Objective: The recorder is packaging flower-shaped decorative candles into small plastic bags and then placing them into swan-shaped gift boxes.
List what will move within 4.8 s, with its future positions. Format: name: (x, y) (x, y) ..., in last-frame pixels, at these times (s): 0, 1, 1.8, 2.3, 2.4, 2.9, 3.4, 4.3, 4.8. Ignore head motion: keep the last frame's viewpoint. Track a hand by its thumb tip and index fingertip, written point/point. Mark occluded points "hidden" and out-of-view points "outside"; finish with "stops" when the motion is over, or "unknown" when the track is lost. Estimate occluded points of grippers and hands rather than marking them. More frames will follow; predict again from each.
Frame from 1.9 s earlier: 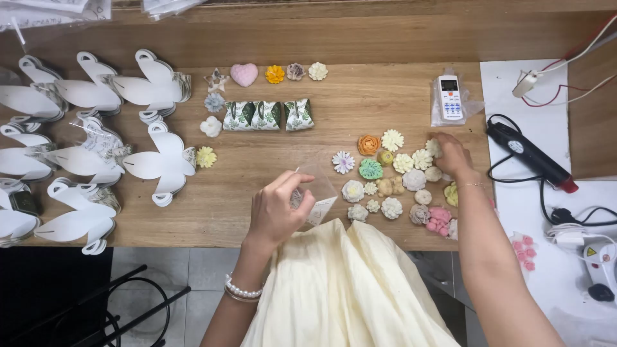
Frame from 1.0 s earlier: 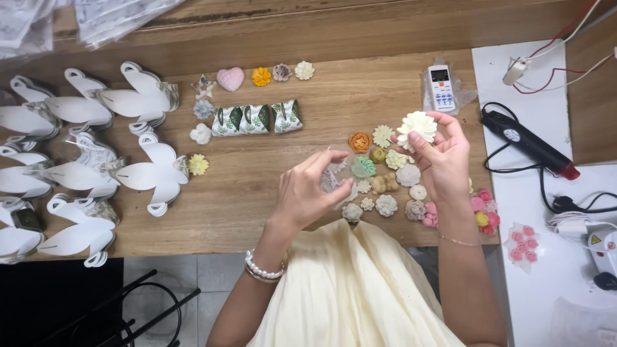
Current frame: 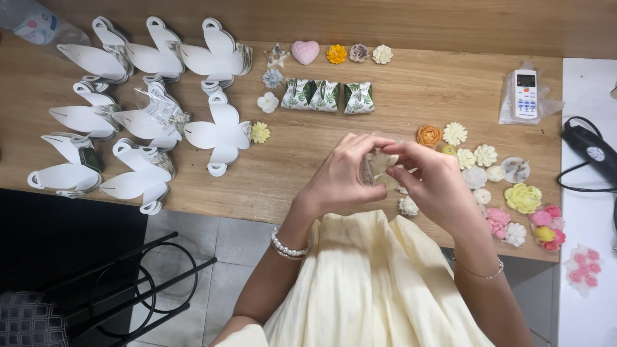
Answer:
cream flower candle: (381, 162) (370, 148) (358, 169) (332, 161) (328, 160) (321, 157) (314, 153) (335, 168) (314, 154)
clear plastic bag with printed label: (374, 169) (362, 173) (347, 165) (336, 165) (332, 163) (328, 160) (327, 143) (338, 161) (317, 151)
left hand: (382, 186)/(391, 144) (345, 174)/(362, 127) (364, 215)/(384, 211) (346, 220)/(369, 220) (341, 217)/(368, 217) (299, 149)/(314, 145) (307, 149)/(319, 142) (319, 152)/(307, 108) (292, 149)/(284, 144)
right hand: (388, 171)/(389, 151) (382, 152)/(387, 140) (381, 172)/(389, 174) (374, 183)/(364, 172) (368, 181)/(361, 170) (342, 170)/(345, 154) (423, 137)/(402, 123) (374, 156)/(388, 128) (352, 154)/(351, 146)

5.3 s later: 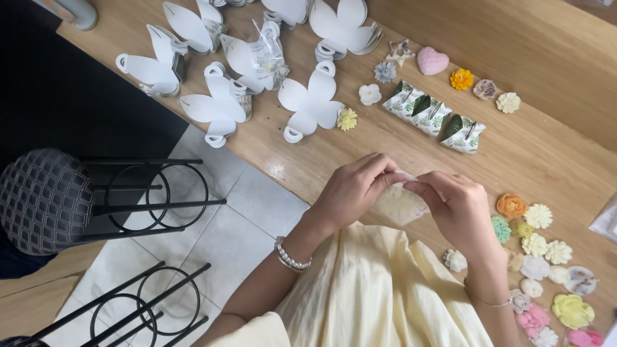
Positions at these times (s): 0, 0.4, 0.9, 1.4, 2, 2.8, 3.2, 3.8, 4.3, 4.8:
cream flower candle: (398, 201) (348, 182) (343, 174) (396, 179) (392, 182) (499, 228) (542, 244) (447, 206) (452, 210) (462, 212)
clear plastic bag with printed label: (400, 200) (348, 179) (345, 169) (399, 175) (396, 179) (514, 228) (556, 245) (452, 204) (458, 204) (465, 207)
white folding gift box with green leaf print: (311, 103) (311, 103) (311, 103) (310, 100) (309, 103) (394, 124) (443, 192) (426, 199) (450, 200) (450, 200)
left hand: (403, 178)/(394, 172) (344, 144)/(336, 148) (313, 131)/(314, 138) (291, 90)/(273, 86) (275, 89)/(274, 79) (347, 82)/(347, 77) (419, 155)/(417, 153) (410, 192)/(385, 169) (451, 200)/(448, 161) (451, 208)/(454, 187)
right hand: (412, 190)/(412, 185) (366, 162)/(363, 160) (363, 159)/(359, 158) (414, 169)/(413, 178) (410, 176)/(411, 181) (552, 242)/(539, 244) (612, 258)/(600, 249) (466, 193)/(458, 192) (466, 186)/(458, 180) (469, 211)/(470, 193)

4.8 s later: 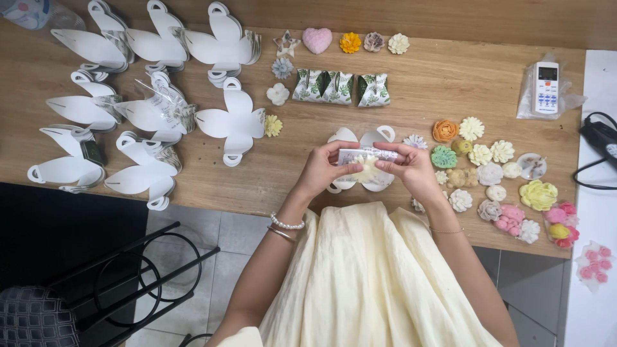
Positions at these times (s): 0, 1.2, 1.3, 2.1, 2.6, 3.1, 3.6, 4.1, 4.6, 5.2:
cream flower candle: (365, 170) (390, 140) (370, 152) (359, 160) (361, 158) (361, 159) hidden hidden hidden hidden
clear plastic bag with printed label: (366, 164) (392, 140) (371, 153) (360, 162) (361, 159) (361, 160) hidden hidden hidden hidden
white folding gift box with green leaf print: (362, 160) (362, 160) (364, 157) (361, 158) (363, 158) (365, 158) (351, 154) (351, 149) (357, 149) (363, 147)
left hand: (360, 168)/(359, 147) (336, 157)/(317, 148) (340, 158)/(321, 146) (351, 160)/(336, 142) (352, 162)/(337, 143) (345, 181)/(338, 191) (349, 157)/(346, 159) (354, 154)/(351, 157) (356, 150)/(354, 153) (361, 154)/(360, 154)
right hand: (378, 163)/(375, 146) (409, 137)/(413, 134) (384, 150)/(389, 149) (372, 163)/(381, 162) (404, 165)/(412, 151) (379, 148)/(400, 125) (358, 165)/(358, 157) (358, 172)/(354, 157) (366, 189)/(366, 180) (362, 162)/(364, 158)

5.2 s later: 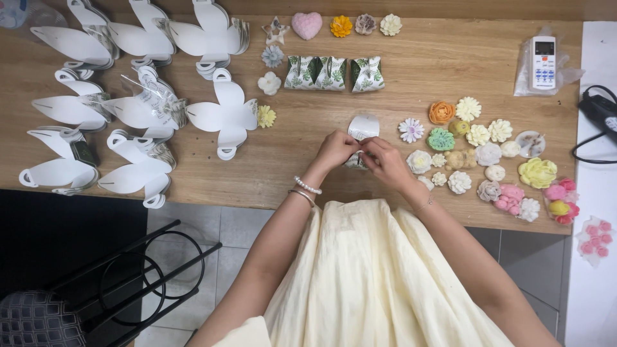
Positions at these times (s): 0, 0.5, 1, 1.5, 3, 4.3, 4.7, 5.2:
left hand: (360, 147)/(358, 147) (363, 160)/(362, 154) (364, 157)/(362, 156) (363, 160)/(362, 153) (363, 172)/(353, 139) (364, 169)/(369, 139) (362, 170)/(361, 154) (361, 168)/(366, 158)
right hand: (361, 156)/(363, 152) (367, 149)/(367, 147) (365, 151)/(363, 145) (378, 133)/(383, 127) (365, 163)/(369, 149) (370, 168)/(370, 159) (375, 179)/(369, 162) (382, 153)/(370, 147)

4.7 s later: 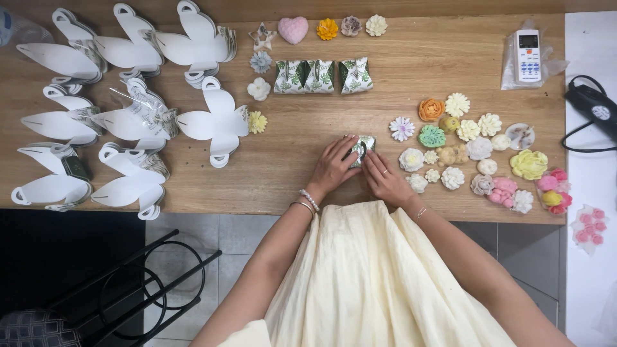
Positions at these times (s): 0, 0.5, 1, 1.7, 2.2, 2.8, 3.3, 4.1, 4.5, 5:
left hand: (358, 169)/(357, 153) (357, 167)/(362, 158) (356, 166)/(359, 160) (350, 169)/(365, 159) (358, 159)/(351, 136) (359, 165)/(357, 134) (374, 156)/(364, 148) (366, 151)/(363, 149) (359, 144)/(357, 141) (355, 140)/(355, 142)
right hand: (371, 178)/(366, 161) (378, 151)/(366, 146) (378, 148)/(358, 142) (366, 145)/(362, 142) (384, 145)/(382, 131) (365, 154)/(364, 125) (374, 126)/(375, 123) (377, 143)/(369, 139) (369, 140)/(367, 136) (376, 145)/(365, 140)

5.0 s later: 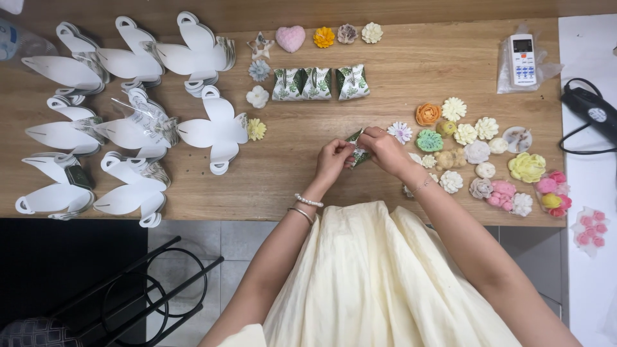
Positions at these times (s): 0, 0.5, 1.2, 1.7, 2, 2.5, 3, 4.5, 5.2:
white folding gift box with green leaf print: (358, 148) (353, 147) (393, 81) (390, 77) (390, 76) (389, 86) stops
white folding gift box with green leaf print: (218, 131) (218, 131) (218, 131) (218, 131) (218, 131) (214, 116) (211, 121) (131, 242) (131, 242)
left hand: (352, 145)/(352, 147) (346, 152)/(341, 145) (296, 171)/(293, 170) (271, 173)/(268, 173) (250, 165)/(242, 160) (248, 125)/(227, 118) (235, 118)/(225, 118) outside outside
right hand: (372, 150)/(362, 144) (364, 154)/(358, 146) (415, 71)/(401, 70) (407, 73)/(393, 72) (407, 72)/(396, 70) (398, 116)/(392, 112) (403, 180)/(396, 175) outside outside

